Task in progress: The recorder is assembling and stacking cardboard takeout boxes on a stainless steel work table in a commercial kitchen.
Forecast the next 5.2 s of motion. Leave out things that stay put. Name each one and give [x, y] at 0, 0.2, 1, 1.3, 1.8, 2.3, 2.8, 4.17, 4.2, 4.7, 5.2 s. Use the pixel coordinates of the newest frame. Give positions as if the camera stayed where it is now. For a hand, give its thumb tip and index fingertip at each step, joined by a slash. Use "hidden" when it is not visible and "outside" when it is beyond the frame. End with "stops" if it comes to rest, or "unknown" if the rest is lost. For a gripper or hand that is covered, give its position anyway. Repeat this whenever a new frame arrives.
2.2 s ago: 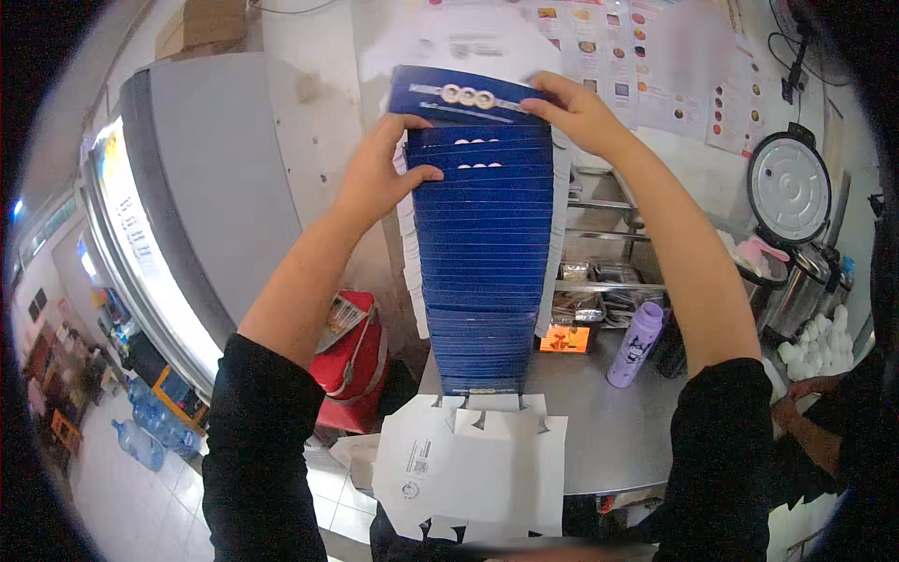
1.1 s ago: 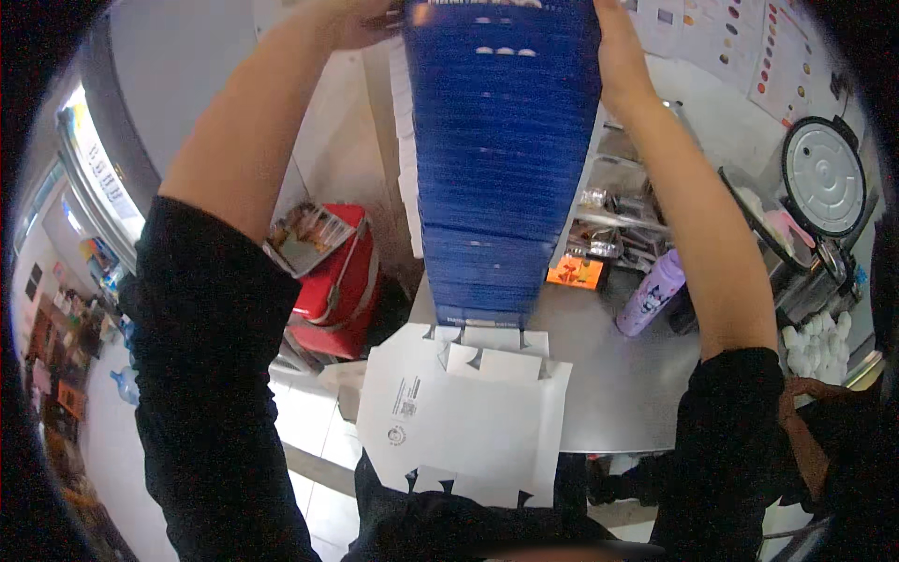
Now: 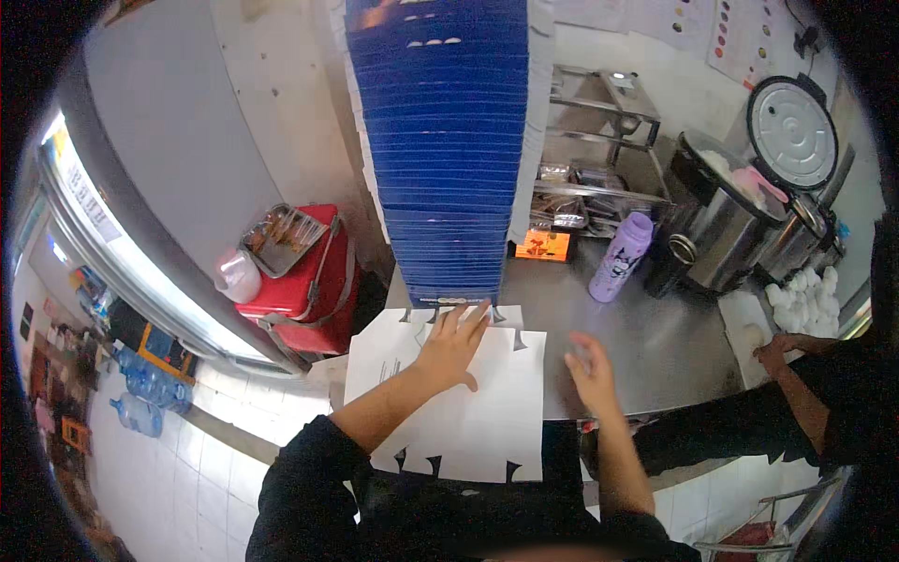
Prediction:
blue and white cardboard takeout box: [447, 405] [446, 403] [399, 380] [429, 357] [486, 375] [464, 399] [520, 376] [404, 389] [404, 389] [438, 452] [414, 414]
left hand: [475, 379]/[489, 323] [474, 378]/[484, 342] [430, 409]/[428, 378] [522, 425]/[533, 418] [496, 426]/[503, 404] [483, 427]/[487, 405] [476, 443]/[476, 434] [405, 434]/[412, 377] [409, 435]/[411, 379] [403, 423]/[401, 391] [438, 437]/[442, 416]
right hand: [567, 357]/[573, 336] [572, 388]/[581, 369] [516, 438]/[502, 420] [544, 424]/[551, 398] [568, 382]/[575, 342] [527, 384]/[534, 378] [572, 382]/[578, 349] [458, 471]/[439, 437] [458, 471]/[439, 438] [493, 499]/[495, 454] [487, 463]/[484, 436]

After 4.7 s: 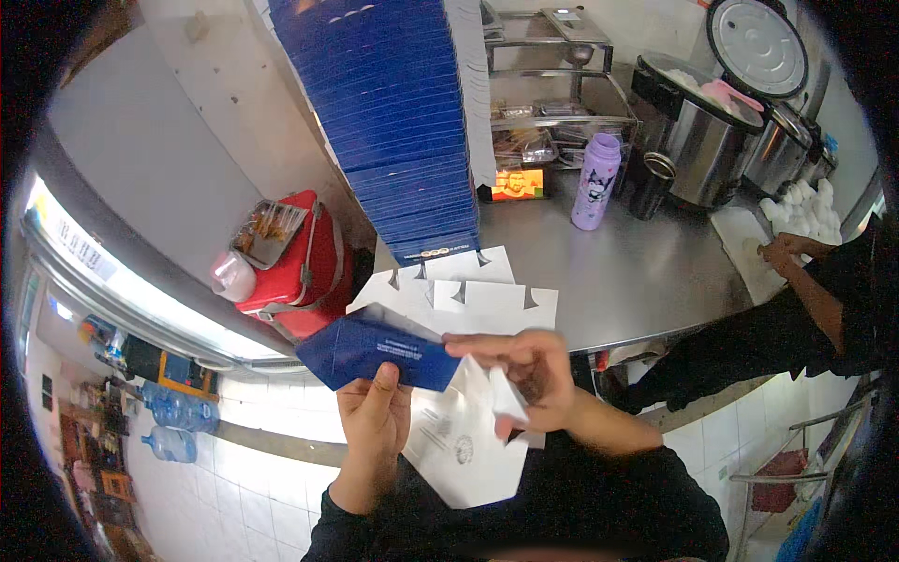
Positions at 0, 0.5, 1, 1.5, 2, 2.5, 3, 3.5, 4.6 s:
blue and white cardboard takeout box: [428, 393] [401, 360] [390, 326] [446, 333] [435, 351] [428, 347] outside outside hidden
left hand: [391, 369]/[385, 338] [432, 382]/[433, 360] [455, 391]/[461, 360] [443, 386]/[440, 348] [457, 404]/[448, 350] [435, 419]/[447, 406] [257, 85]/[206, 42] [300, 8]/outside outside
right hand: [489, 434]/[480, 384] [484, 401]/[472, 370] [482, 393]/[485, 373] [501, 373]/[507, 353] [486, 378]/[488, 366] [520, 385]/[517, 346] outside outside outside

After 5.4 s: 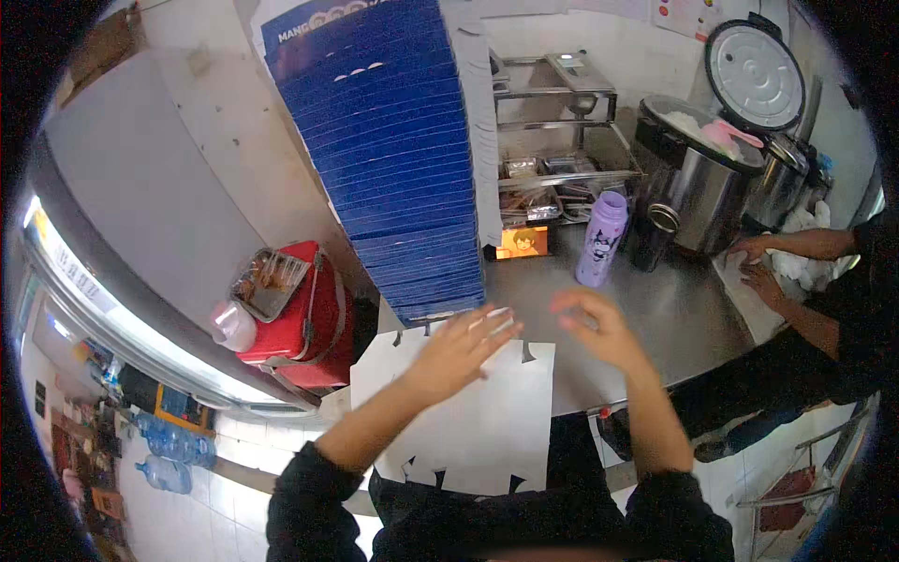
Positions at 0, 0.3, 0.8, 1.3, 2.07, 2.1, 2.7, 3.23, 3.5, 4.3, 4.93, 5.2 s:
blue and white cardboard takeout box: [452, 414] [453, 406] [447, 392] [450, 384] [433, 434] [433, 434] [445, 412] [498, 388] [507, 377] [473, 393] [453, 421] [438, 393]
left hand: [478, 373]/[503, 319] [469, 386]/[479, 329] [455, 355]/[452, 343] [457, 348]/[449, 348] [433, 442]/[418, 416] [434, 448]/[418, 422] [490, 454]/[496, 428] [466, 434]/[464, 410] [478, 443]/[476, 415] [434, 431]/[437, 400] [438, 422]/[447, 407] [467, 430]/[470, 401]
right hand: [564, 322]/[560, 307] [580, 371]/[584, 357] [579, 366]/[582, 353] [583, 376]/[586, 360] [552, 403]/[541, 397] [558, 398]/[545, 393] [516, 454]/[519, 435] [513, 401]/[512, 371] [506, 406]/[511, 391] [532, 387]/[521, 337] [539, 468]/[532, 410] [550, 409]/[538, 389]

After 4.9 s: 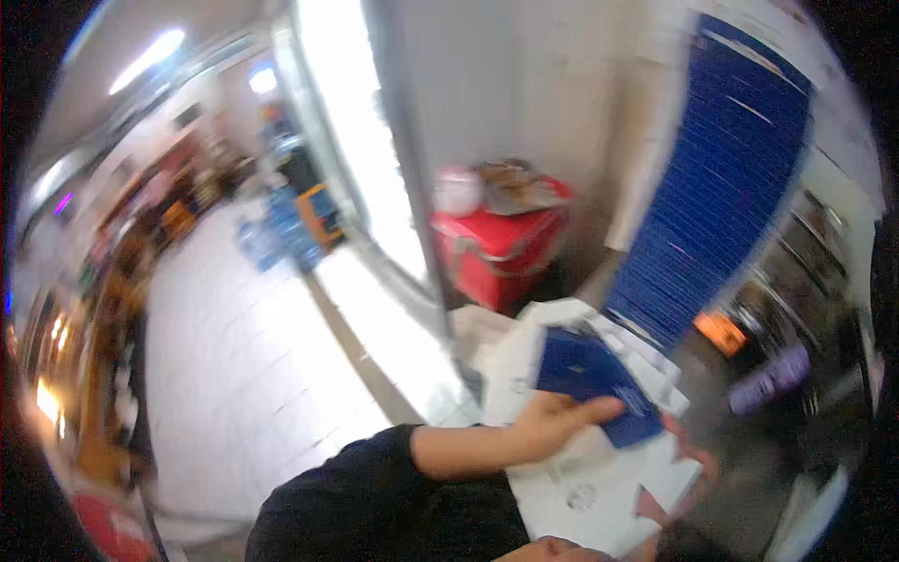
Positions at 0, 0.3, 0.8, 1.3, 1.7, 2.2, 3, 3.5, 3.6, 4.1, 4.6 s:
blue and white cardboard takeout box: [597, 414] [600, 385] [591, 383] [586, 394] [597, 403] [593, 405] [820, 119] [766, 53] hidden hidden hidden
left hand: [607, 404]/[615, 400] [624, 429]/[643, 408] [624, 459]/[642, 443] [597, 446]/[624, 395] [605, 449]/[634, 401] [618, 462]/[646, 414] [637, 121]/[622, 67] [706, 52]/[698, 14] [708, 50]/[689, 3] [673, 1]/[673, 3] outside/[704, 15]
right hand: [638, 503]/[673, 454] [652, 470]/[673, 445] [651, 461]/[663, 434] [640, 441]/[648, 427] [669, 436]/[673, 426] [659, 440]/[679, 425] unknown

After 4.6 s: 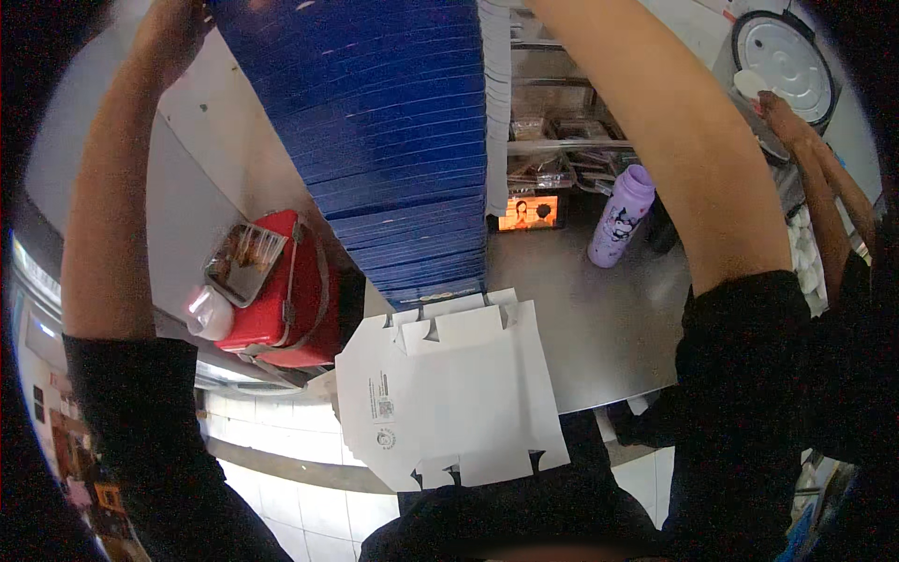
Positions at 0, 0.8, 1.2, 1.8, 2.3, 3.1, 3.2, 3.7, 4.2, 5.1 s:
blue and white cardboard takeout box: [449, 396] [449, 396] [457, 380] [439, 408] [416, 450] [410, 439] [376, 409] [502, 383] [470, 400] [417, 479]
left hand: outside [427, 324]/[439, 287] [446, 383]/[441, 305] [416, 391]/[406, 388] [405, 444]/[388, 417] [456, 470]/[462, 441] [450, 465]/[457, 445] [435, 447]/[431, 423] [448, 457]/[447, 430] [417, 495]/[371, 384]

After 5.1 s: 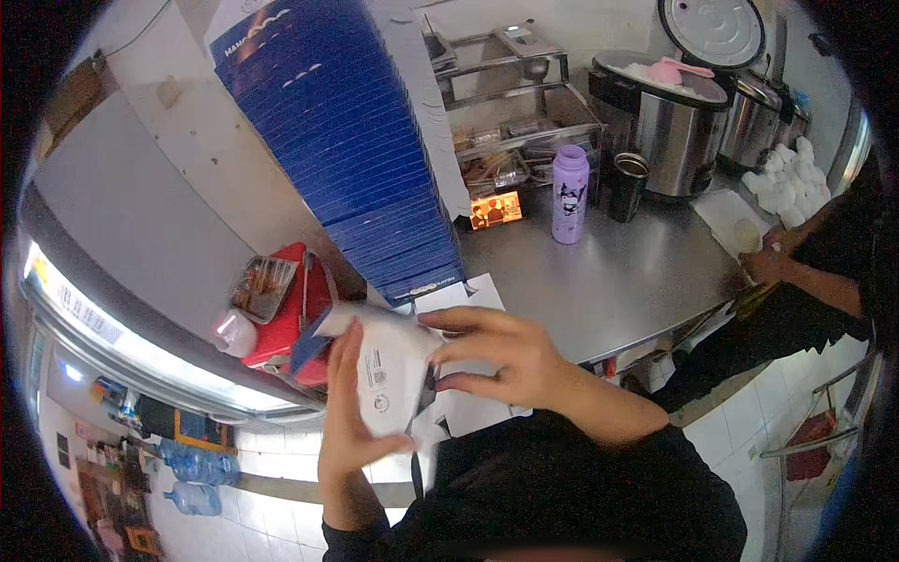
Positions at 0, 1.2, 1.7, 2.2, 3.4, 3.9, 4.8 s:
blue and white cardboard takeout box: [386, 379] [377, 368] [392, 377] [422, 360] [431, 360] hidden hidden
left hand: [398, 417]/[360, 331] [376, 384]/[368, 365] [422, 409]/[427, 395] [428, 404]/[424, 372] [408, 430]/[414, 422] [214, 81]/[169, 53] [202, 52]/[202, 50]
right hand: [449, 399]/[433, 360] [447, 415]/[426, 377] [456, 404]/[443, 372] [467, 384]/[470, 370] [522, 365]/[518, 344] outside outside

